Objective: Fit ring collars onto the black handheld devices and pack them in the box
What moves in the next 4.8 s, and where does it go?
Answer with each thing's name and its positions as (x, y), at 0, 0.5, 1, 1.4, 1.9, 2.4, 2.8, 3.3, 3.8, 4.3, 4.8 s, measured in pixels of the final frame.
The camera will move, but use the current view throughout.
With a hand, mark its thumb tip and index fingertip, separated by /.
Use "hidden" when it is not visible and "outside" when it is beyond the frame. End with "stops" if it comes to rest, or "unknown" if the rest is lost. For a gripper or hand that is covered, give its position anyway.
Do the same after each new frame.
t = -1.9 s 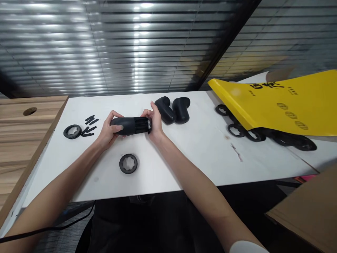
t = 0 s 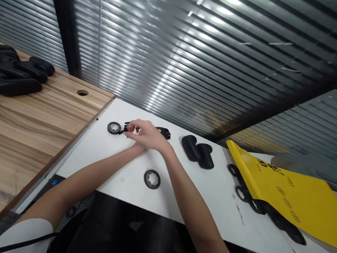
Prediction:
black handheld lint remover: (159, 136) (160, 138) (159, 138) (160, 140) (159, 140) (153, 130) (159, 138) (159, 140) (159, 141) (165, 146) (164, 147)
black battery cover: (164, 145) (164, 145) hidden hidden hidden (169, 143) (175, 144) (175, 145) (169, 148) (174, 149) hidden
small black cleaning brush: (125, 131) (173, 136) (171, 138) hidden hidden hidden hidden hidden hidden hidden hidden
right hand: (125, 134)/(131, 135) (176, 135)/(179, 137) (177, 138)/(172, 135) (173, 143)/(169, 138) (174, 141)/(169, 130) (163, 145)/(166, 139) (172, 147)/(166, 136) (173, 149)/(167, 133) (163, 155)/(163, 131) (177, 134)/(166, 137) (177, 136)/(168, 141)

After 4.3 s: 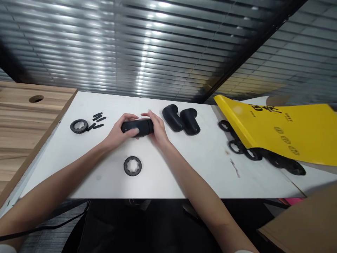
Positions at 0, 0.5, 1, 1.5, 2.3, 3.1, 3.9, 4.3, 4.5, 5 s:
black handheld lint remover: (137, 127) (137, 129) (125, 119) (117, 122) (132, 131) (130, 133) (133, 141) (133, 142) (135, 144) (133, 145)
black ring collar: (133, 166) (133, 166) (133, 166) (130, 163) hidden (145, 126) (147, 133) (147, 131) (148, 133) (149, 137)
left hand: (141, 131)/(137, 120) (144, 138)/(137, 115) (113, 106)/(125, 112) (112, 110)/(121, 112) (130, 116)/(143, 124) (133, 119)/(139, 134) (139, 129)/(143, 131) (138, 129)/(144, 125) (140, 131)/(144, 127) (141, 133)/(146, 128)
right hand: (147, 110)/(140, 117) (149, 112)/(144, 120) (129, 133)/(133, 117) (129, 174)/(127, 158) unknown

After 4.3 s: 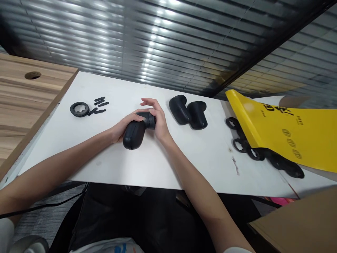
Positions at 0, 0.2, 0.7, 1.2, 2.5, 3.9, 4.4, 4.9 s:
black handheld lint remover: (136, 131) (139, 133) (137, 134) (135, 135) (135, 134) (142, 133) (141, 134) (141, 137)
black ring collar: (152, 120) (153, 123) (154, 126) (154, 128) (156, 128) (158, 124) (159, 125) (159, 128)
left hand: (143, 117)/(149, 114) (145, 119)/(150, 116) (147, 121)/(152, 117) (147, 123)/(150, 120) (148, 122)/(152, 129) (150, 119)/(149, 118) (151, 123)/(151, 115) (153, 134)/(158, 118)
right hand: (150, 110)/(142, 102) (151, 110)/(140, 110) (152, 115)/(137, 109) (155, 119)/(136, 111) (178, 102)/(158, 100) (160, 103)/(146, 113) (159, 98)/(141, 110) (157, 100)/(138, 113)

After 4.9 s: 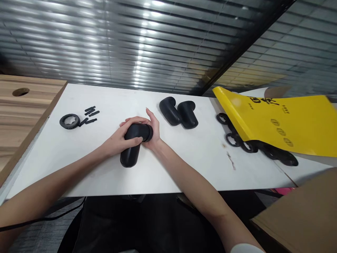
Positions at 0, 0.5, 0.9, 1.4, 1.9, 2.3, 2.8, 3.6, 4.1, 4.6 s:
black ring collar: (149, 133) (148, 130) (149, 132) (150, 131) (153, 130) (150, 126) (150, 128) stops
left hand: (144, 139)/(147, 123) (138, 130)/(142, 118) (142, 135)/(145, 120) (140, 134)/(143, 111) (138, 122)/(140, 109) (139, 120)/(139, 110) (141, 127)/(146, 120) (141, 129)/(145, 122) stops
right hand: (145, 105)/(128, 120) (146, 100)/(129, 114) (146, 103)/(138, 122) (148, 101)/(143, 121) (153, 100)/(144, 116) (145, 100)/(142, 114) (146, 100)/(137, 115) (143, 111)/(145, 120) (142, 111)/(142, 117) unknown

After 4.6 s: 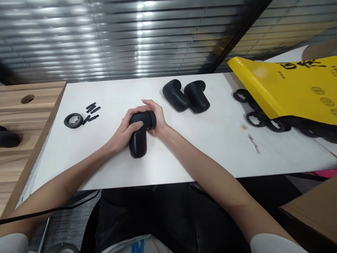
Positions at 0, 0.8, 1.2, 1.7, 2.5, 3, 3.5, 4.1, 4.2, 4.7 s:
left hand: (142, 122)/(145, 112) (140, 115)/(144, 111) (138, 114)/(144, 112) (139, 116)/(144, 111) (138, 114)/(144, 110) (144, 125)/(147, 111) (139, 120)/(144, 121) (139, 114)/(143, 112) (139, 115)/(145, 112) (136, 113)/(143, 110)

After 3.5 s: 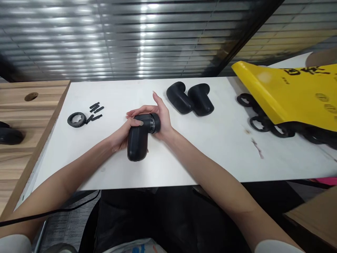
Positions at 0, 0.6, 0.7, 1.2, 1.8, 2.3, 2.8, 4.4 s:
black handheld lint remover: (139, 136) (139, 134) (140, 136) (138, 136) (136, 136) (141, 139) (137, 121) hidden
black ring collar: (156, 123) (156, 122) (156, 123) (152, 124) (151, 125) (152, 125) (152, 109) hidden
left hand: (143, 120)/(147, 122) (144, 115)/(147, 113) (143, 115)/(149, 113) (140, 114)/(147, 111) (138, 114)/(142, 109) (138, 114)/(144, 108) (139, 106)/(135, 100) unknown
right hand: (152, 87)/(138, 112) (146, 93)/(135, 111) (144, 97)/(139, 113) (144, 105)/(146, 112) (146, 106)/(147, 109) (149, 106)/(148, 106) (154, 95)/(143, 102) unknown

